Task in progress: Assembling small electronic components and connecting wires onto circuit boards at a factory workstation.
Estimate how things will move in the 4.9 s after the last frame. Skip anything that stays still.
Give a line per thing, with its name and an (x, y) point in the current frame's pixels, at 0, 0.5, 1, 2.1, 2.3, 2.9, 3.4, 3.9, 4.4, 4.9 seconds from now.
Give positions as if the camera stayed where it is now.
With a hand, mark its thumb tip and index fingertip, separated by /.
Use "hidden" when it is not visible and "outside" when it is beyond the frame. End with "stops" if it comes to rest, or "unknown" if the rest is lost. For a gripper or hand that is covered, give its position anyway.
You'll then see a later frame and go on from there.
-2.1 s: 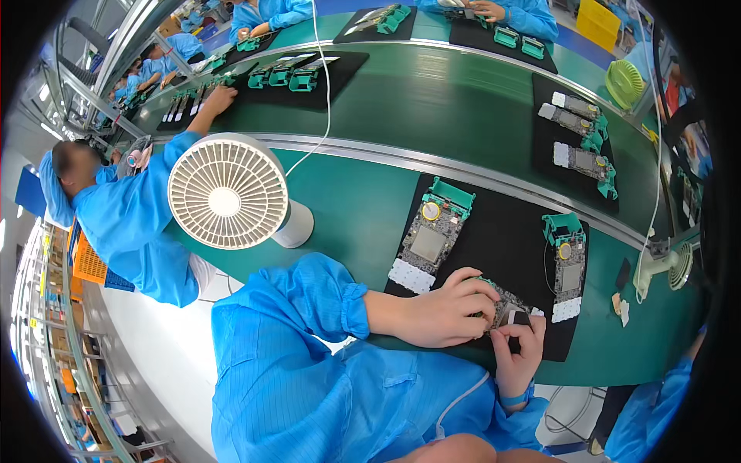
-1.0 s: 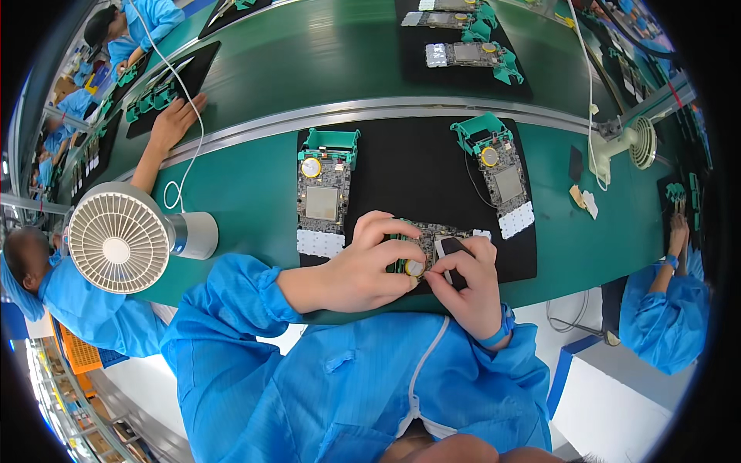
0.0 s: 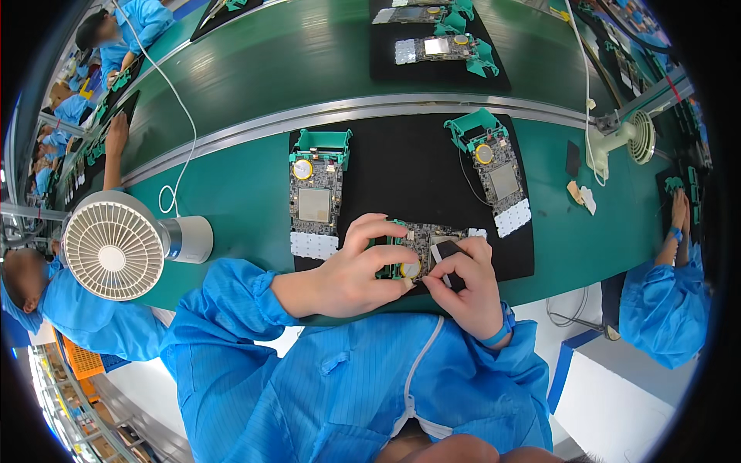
circuit board with green bracket: (426, 249) (424, 251) (429, 251) (430, 243) (413, 250) (376, 278) (417, 251) (428, 252) (398, 265) (354, 299)
small black tool with white edge: (446, 253) (444, 252) (456, 260) (447, 291) (445, 289) (450, 291) (454, 293) (458, 289) (469, 279) (488, 261)
left hand: (403, 291)/(398, 289) (398, 292)/(395, 292) (401, 291)/(395, 295) (398, 290)/(395, 294) (401, 293)/(401, 291) (415, 287)/(408, 287) (408, 289)/(403, 285) (407, 286)/(421, 278) (410, 289)/(427, 279) (419, 292)/(428, 272)
right hand: (428, 282)/(437, 278) (428, 281)/(436, 277) (431, 284)/(436, 277) (425, 283)/(429, 277) (429, 284)/(432, 277) (440, 280)/(442, 272) (442, 285)/(445, 278) (445, 283)/(451, 274) (454, 277)/(458, 266) (479, 260)/(482, 248)

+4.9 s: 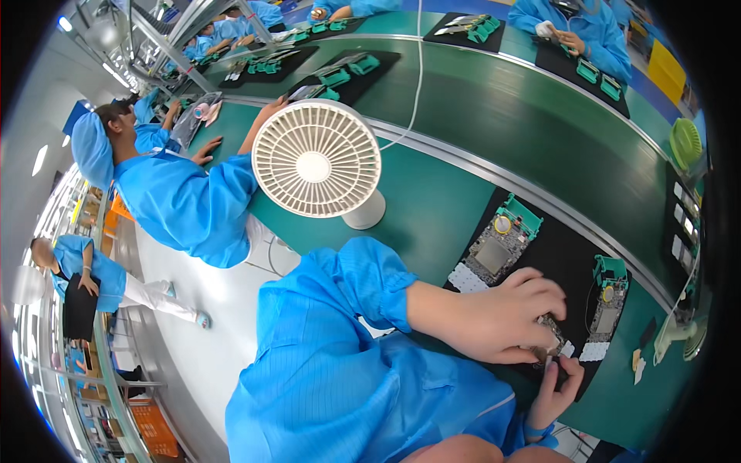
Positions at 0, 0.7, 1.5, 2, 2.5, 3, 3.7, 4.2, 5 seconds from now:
circuit board with green bracket: (550, 336) (512, 347) (517, 343) (519, 342) (525, 329) (562, 309) (567, 304) (564, 301) (556, 308)
small black tool with white edge: (557, 373) hidden hidden (580, 336) (583, 336) (557, 355) (536, 340) (535, 341) (527, 348)
left hand: (531, 361)/(547, 350) (357, 456)/(402, 455) (321, 438)/(409, 459) (503, 408)/(505, 392) (533, 355)/(544, 333) (518, 335)/(519, 316) (520, 337)/(520, 333) (522, 336)/(520, 335) (518, 333)/(522, 328)
right hand: (551, 369)/(559, 361) (551, 366)/(558, 359) (566, 374)/(574, 360) (542, 378)/(575, 330) (543, 366)/(578, 333) (554, 364)/(560, 344) (529, 337)/(541, 322) (529, 338)/(540, 326) (524, 371)/(525, 351)

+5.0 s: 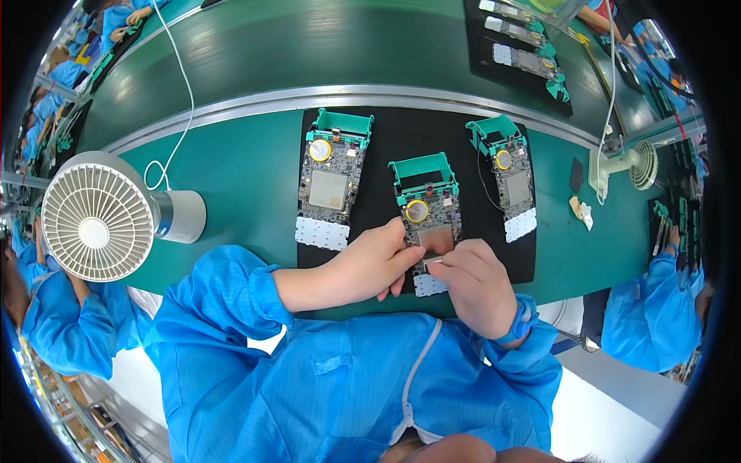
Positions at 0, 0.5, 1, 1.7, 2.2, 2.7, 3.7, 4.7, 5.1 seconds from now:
circuit board with green bracket: (431, 222) (431, 225) (430, 223) (419, 195) (411, 184) (392, 182) (381, 177) stops
circuit board with green bracket: (512, 178) (512, 178) (512, 178) (512, 178) (490, 212) (471, 215) (464, 219) stops
circuit board with green bracket: (331, 179) (331, 179) (331, 179) (331, 179) (326, 180) (311, 166) (303, 162) stops
small black tool with white edge: (435, 263) (435, 267) (431, 271) (550, 218) (561, 241) (544, 237) (492, 269) (484, 266) (487, 264)
left hand: (417, 252)/(420, 242) (427, 253)/(409, 253) (421, 252)/(405, 253) (392, 252)/(397, 195) (421, 273)/(431, 239) (439, 262)/(443, 234) (451, 264)/(445, 253) stops
right hand: (448, 286)/(435, 269) (443, 284)/(435, 275) (434, 296)/(424, 283) (505, 239)/(543, 212) (520, 249)/(544, 243) (529, 254)/(529, 239) (482, 270)/(495, 254) (477, 268)/(490, 254) (478, 266)/(489, 251)

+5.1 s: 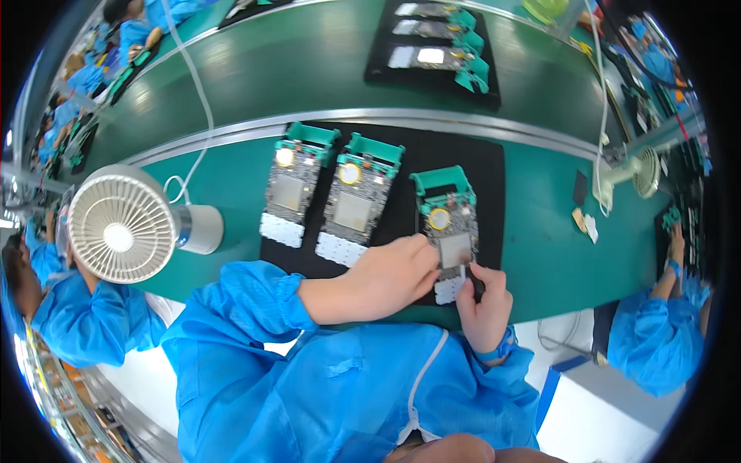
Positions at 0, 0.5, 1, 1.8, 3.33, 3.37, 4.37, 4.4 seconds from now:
circuit board with green bracket: (450, 235) (469, 225) (483, 207) (481, 259) (465, 270) (465, 270) (474, 271) (475, 271)
small black tool with white edge: (472, 281) (488, 272) (512, 282) (494, 230) (509, 249) (513, 253) (505, 248) (505, 246)
left hand: (435, 277)/(428, 268) (443, 275)/(438, 260) (475, 273)/(493, 232) (448, 248)/(471, 234) (444, 257)/(471, 226) (440, 257)/(474, 227) (450, 258)/(482, 240) (452, 259)/(482, 240)
right hand: (465, 283)/(474, 268) (486, 276)/(493, 260) (496, 288)/(505, 275) (485, 246)/(494, 239) (509, 257)/(508, 238) (508, 262)/(507, 244) (487, 254)/(496, 253) (489, 254)/(497, 253)

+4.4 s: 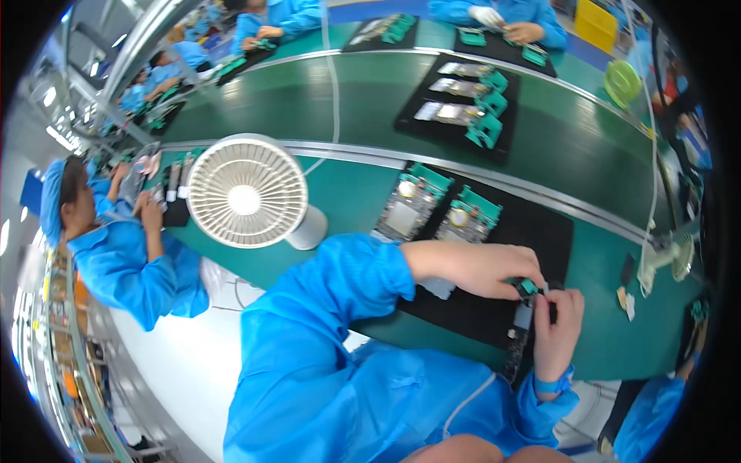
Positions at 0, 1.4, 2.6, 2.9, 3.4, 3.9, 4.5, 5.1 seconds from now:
small black tool with white edge: (553, 296) (530, 321) (525, 323) (524, 327) (529, 323) (526, 320) (526, 326) (520, 359)
left hand: (512, 300)/(538, 288) (488, 335)/(522, 297) (488, 344)/(515, 311) (485, 342)/(491, 341) (487, 348)/(483, 345) stops
right hand: (540, 302)/(547, 302) (509, 341)/(520, 334) (506, 340)/(518, 336) (507, 344)/(518, 340) (509, 340)/(517, 336) (511, 339)/(519, 335) (509, 341)/(516, 338) (506, 350)/(515, 339)

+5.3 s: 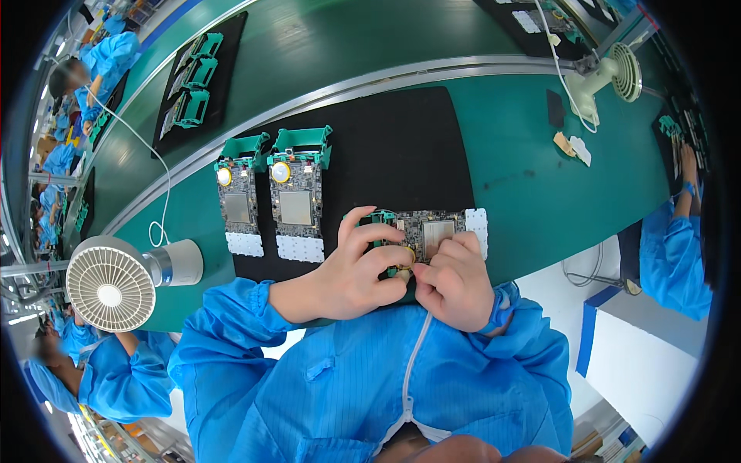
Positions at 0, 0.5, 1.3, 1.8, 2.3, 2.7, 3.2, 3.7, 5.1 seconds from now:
circuit board with green bracket: (423, 236) (423, 236) (421, 236) (421, 236) (423, 236) (411, 231) (413, 231) (417, 227) (413, 213)
small black tool with white edge: (441, 285) (439, 286) (443, 284) (440, 284) (442, 281) (446, 272) (449, 267) (449, 262) (494, 238)
left hand: (395, 285)/(389, 289) (395, 287)/(388, 288) (394, 287)/(389, 290) (394, 285)/(388, 288) (396, 284)/(392, 286) (392, 277)/(386, 278) (396, 272)/(408, 266) (395, 271)/(415, 262) (403, 248)/(405, 225)
right hand: (420, 278)/(415, 272) (417, 274)/(422, 274) (419, 274)/(424, 273) (418, 273)/(420, 271) (421, 273)/(423, 270) (432, 264)/(434, 261) (434, 261)/(437, 253) (438, 257)/(440, 247) (498, 243)/(498, 208)

